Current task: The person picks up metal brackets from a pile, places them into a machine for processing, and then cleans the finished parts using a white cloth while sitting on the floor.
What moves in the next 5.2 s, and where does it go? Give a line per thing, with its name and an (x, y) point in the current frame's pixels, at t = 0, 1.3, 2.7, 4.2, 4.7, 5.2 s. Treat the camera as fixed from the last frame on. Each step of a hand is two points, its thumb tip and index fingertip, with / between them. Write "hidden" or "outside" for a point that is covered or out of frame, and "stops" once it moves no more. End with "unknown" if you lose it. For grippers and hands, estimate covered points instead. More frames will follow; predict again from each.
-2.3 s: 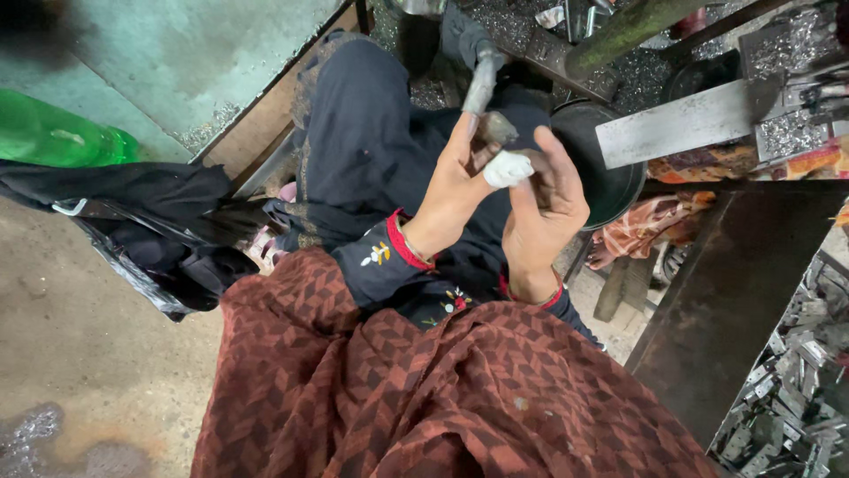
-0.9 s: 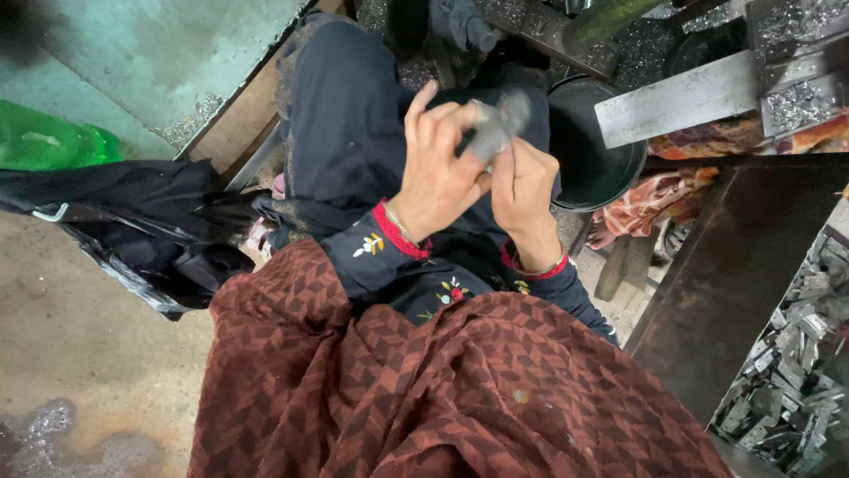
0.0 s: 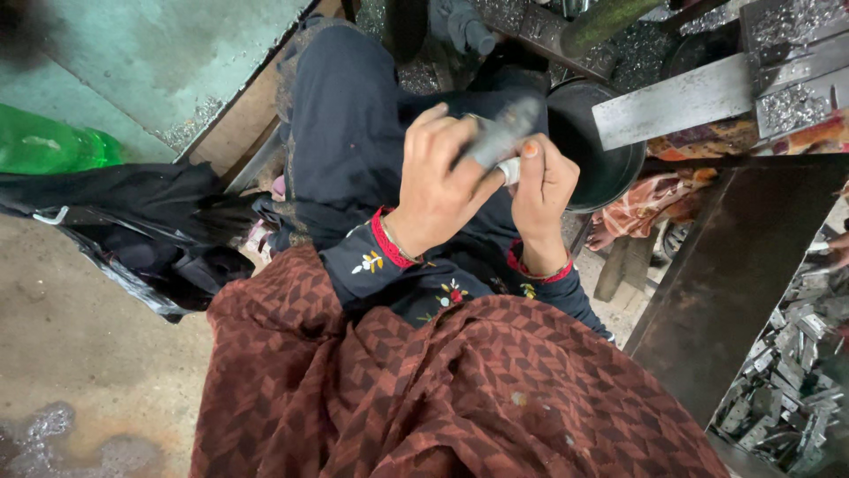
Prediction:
cloth-wrapped machine lever handle: (463, 27) (463, 27) (463, 27) (434, 0) (491, 51) (458, 20)
left hand: (500, 173)/(485, 133) (501, 181)/(481, 87) (475, 159)/(455, 94) unknown
right hand: (532, 142)/(508, 159) (550, 194)/(518, 165) (504, 158)/(484, 132) outside (464, 53)/(467, 9) (439, 23)/outside

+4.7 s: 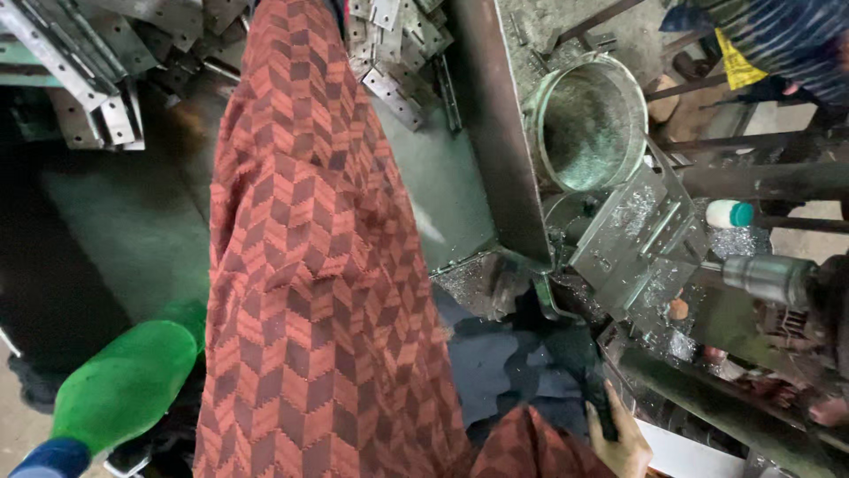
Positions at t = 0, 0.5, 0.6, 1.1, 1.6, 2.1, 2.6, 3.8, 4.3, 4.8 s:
cloth-wrapped machine lever handle: (593, 388) (593, 373) (590, 369) (579, 346) (578, 350) (574, 345) (571, 336) (557, 336) (528, 348) (536, 346)
bunch of metal hinges: (363, 48) (380, 68) (367, 112) (363, 236) (378, 263) (392, 250) stops
single metal hinge: hidden hidden hidden hidden hidden (379, 190) (500, 228) (627, 236) (635, 237) (627, 235)
right hand: (589, 407)/(610, 385) (598, 406)/(618, 383) (597, 401)/(616, 378) (590, 390)/(608, 367) (588, 400)/(610, 378) (585, 395)/(610, 374) (580, 384)/(604, 361) (563, 387)/(598, 358) (522, 391)/(554, 368) (536, 391)/(565, 369)

